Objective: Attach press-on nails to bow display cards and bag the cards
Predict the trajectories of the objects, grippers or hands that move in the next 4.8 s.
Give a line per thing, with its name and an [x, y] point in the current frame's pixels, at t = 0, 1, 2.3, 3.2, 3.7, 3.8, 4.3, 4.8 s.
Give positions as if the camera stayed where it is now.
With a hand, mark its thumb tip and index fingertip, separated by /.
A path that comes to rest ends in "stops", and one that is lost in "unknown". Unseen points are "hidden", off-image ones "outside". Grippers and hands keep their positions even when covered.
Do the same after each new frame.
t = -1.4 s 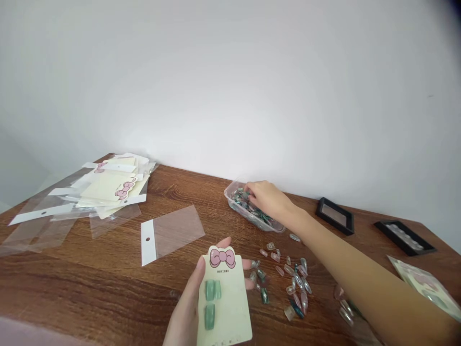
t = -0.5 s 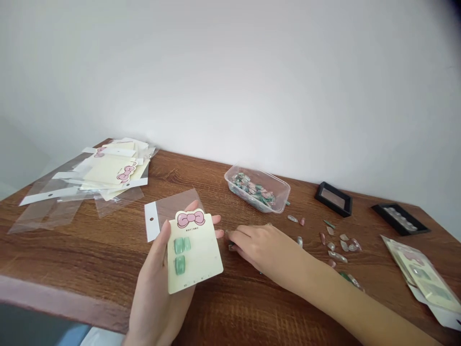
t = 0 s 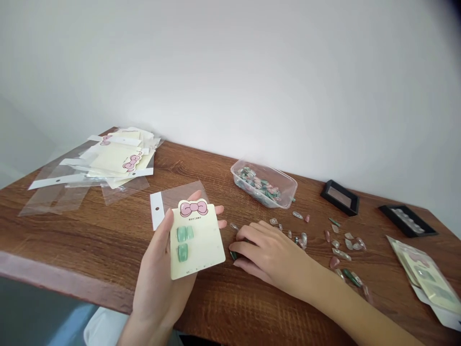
right hand: [237, 261]/[234, 252] [255, 245]/[248, 244] [249, 263]/[243, 259] [255, 258]/[247, 262] [255, 264]/[250, 262] [257, 258]/[251, 258] stops

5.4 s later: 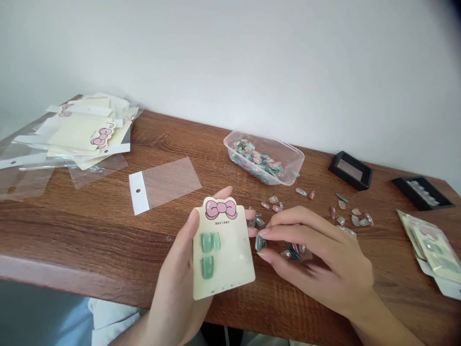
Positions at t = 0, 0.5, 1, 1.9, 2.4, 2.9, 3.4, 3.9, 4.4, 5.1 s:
cream display card with pink bow: [223, 248] [237, 256] [240, 257] [201, 240] [187, 236] [191, 235] [206, 243] [237, 259] [239, 263] [238, 258]
green square press-on nail: [259, 243] [247, 251] [243, 252] [200, 229] [187, 225] [190, 223] [205, 235] [239, 252] [245, 256] [238, 253]
small green square press-on nail: [263, 244] [263, 244] [263, 244] [263, 244] [243, 243] [243, 241] [253, 230] [249, 255] [248, 257] [244, 251]
left hand: [200, 207]/[220, 193] [219, 217]/[234, 198] [225, 217]/[246, 199] [212, 223]/[188, 185] [182, 216]/[174, 180] [201, 218]/[177, 181] [196, 209]/[200, 187] [238, 230]/[241, 199] [246, 235]/[247, 203] [250, 246]/[239, 203]
right hand: [265, 244]/[262, 237] [256, 253]/[251, 249] [255, 254]/[249, 250] [269, 223]/[264, 222] [248, 242]/[245, 243] [246, 242]/[242, 240] [259, 232]/[257, 230] [258, 258]/[257, 254] [257, 259]/[253, 253] [255, 256]/[253, 253]

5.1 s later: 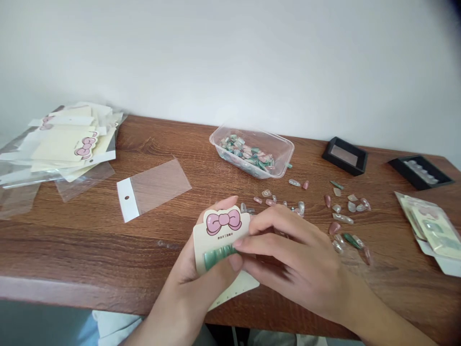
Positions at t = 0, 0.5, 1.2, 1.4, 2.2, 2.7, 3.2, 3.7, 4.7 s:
cream display card with pink bow: [225, 258] [192, 241] [176, 236] [170, 233] [171, 232] [172, 232] [173, 232] stops
green square press-on nail: [226, 252] [190, 233] [174, 228] [168, 224] hidden hidden hidden hidden [176, 223]
small green square press-on nail: [233, 249] [198, 230] [182, 225] [175, 220] [178, 221] [179, 221] [179, 222] [179, 222] [183, 220]
left hand: [236, 244]/[227, 201] [204, 227]/[187, 191] [195, 218]/[182, 193] [190, 213]/[177, 188] [181, 212]/[165, 189] [183, 210]/[169, 187] [187, 211]/[175, 187] [187, 212]/[178, 189] [174, 209]/[174, 189]
right hand: [242, 254]/[240, 251] [290, 197]/[287, 196] [265, 225]/[265, 230] [261, 232]/[260, 232] [262, 215]/[253, 207] [259, 218]/[253, 216] [253, 225]/[249, 219] [269, 211]/[270, 207] [329, 171]/[320, 173]

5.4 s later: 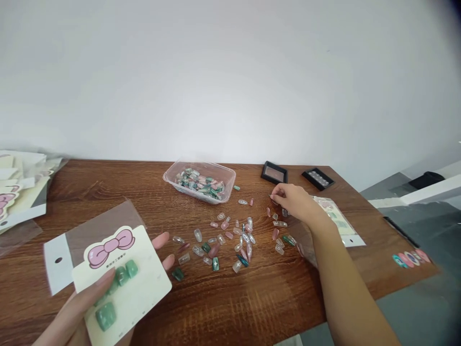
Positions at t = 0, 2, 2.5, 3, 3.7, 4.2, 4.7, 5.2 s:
cream display card with pink bow: [122, 287] hidden [133, 283] [134, 283] [131, 285] stops
shiny teal press-on nail: hidden hidden hidden hidden [199, 174] [201, 238] [203, 233] [207, 231]
right hand: [275, 197]/[274, 199] [240, 212]/[240, 215] [225, 189]/[218, 183] [195, 185]/[183, 187] [203, 173]/[199, 175] [205, 238]/[199, 243] [210, 228]/[199, 233] [214, 232]/[206, 227]

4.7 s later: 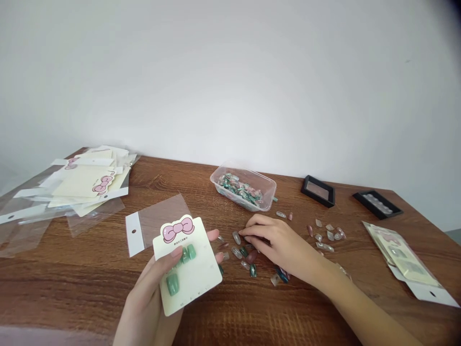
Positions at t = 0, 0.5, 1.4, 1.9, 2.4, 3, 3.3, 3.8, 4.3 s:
cream display card with pink bow: [187, 264] [186, 266] [186, 265] [185, 266] [186, 265] [186, 264] [189, 263] [213, 278] [219, 285]
green square press-on nail: [184, 255] [184, 255] [184, 256] [184, 256] [184, 255] [185, 255] [188, 255] [213, 273] [221, 281]
small green square press-on nail: [191, 252] [191, 252] [191, 252] [191, 252] [191, 252] [191, 252] [195, 253] [220, 271] [228, 279]
shiny teal press-on nail: [241, 237] [245, 236] [252, 238] [249, 240] [249, 266] [241, 278] [240, 275] [247, 261] [237, 275]
left hand: [190, 243]/[191, 223] [190, 243]/[187, 225] [187, 241]/[185, 224] [186, 242]/[185, 224] [186, 240]/[184, 224] [183, 241]/[188, 226] [186, 242]/[190, 225] [212, 254]/[221, 242] [217, 261]/[218, 241]
right hand: [249, 235]/[237, 236] [252, 239]/[244, 233] [254, 242]/[250, 238] [255, 242]/[252, 238] [253, 271]/[253, 265] [245, 283]/[243, 274] [242, 276]/[242, 278] [255, 260]/[247, 256] [245, 279]/[236, 271]

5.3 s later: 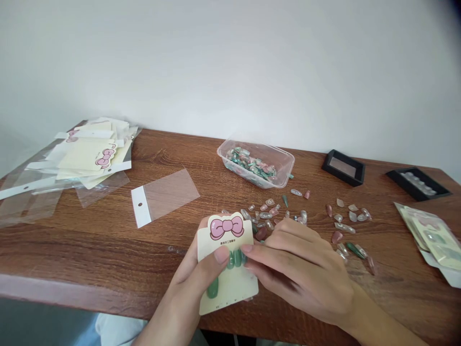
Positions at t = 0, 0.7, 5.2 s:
cream display card with pink bow: [228, 263] [187, 240] hidden
small green square press-on nail: [237, 258] [197, 232] hidden
shiny teal press-on nail: [243, 257] [258, 243] [245, 249]
left hand: [230, 241]/[231, 218] [199, 222]/[185, 198] unknown
right hand: [254, 259]/[246, 252] [264, 240]/[258, 238] [257, 168]/[247, 167]

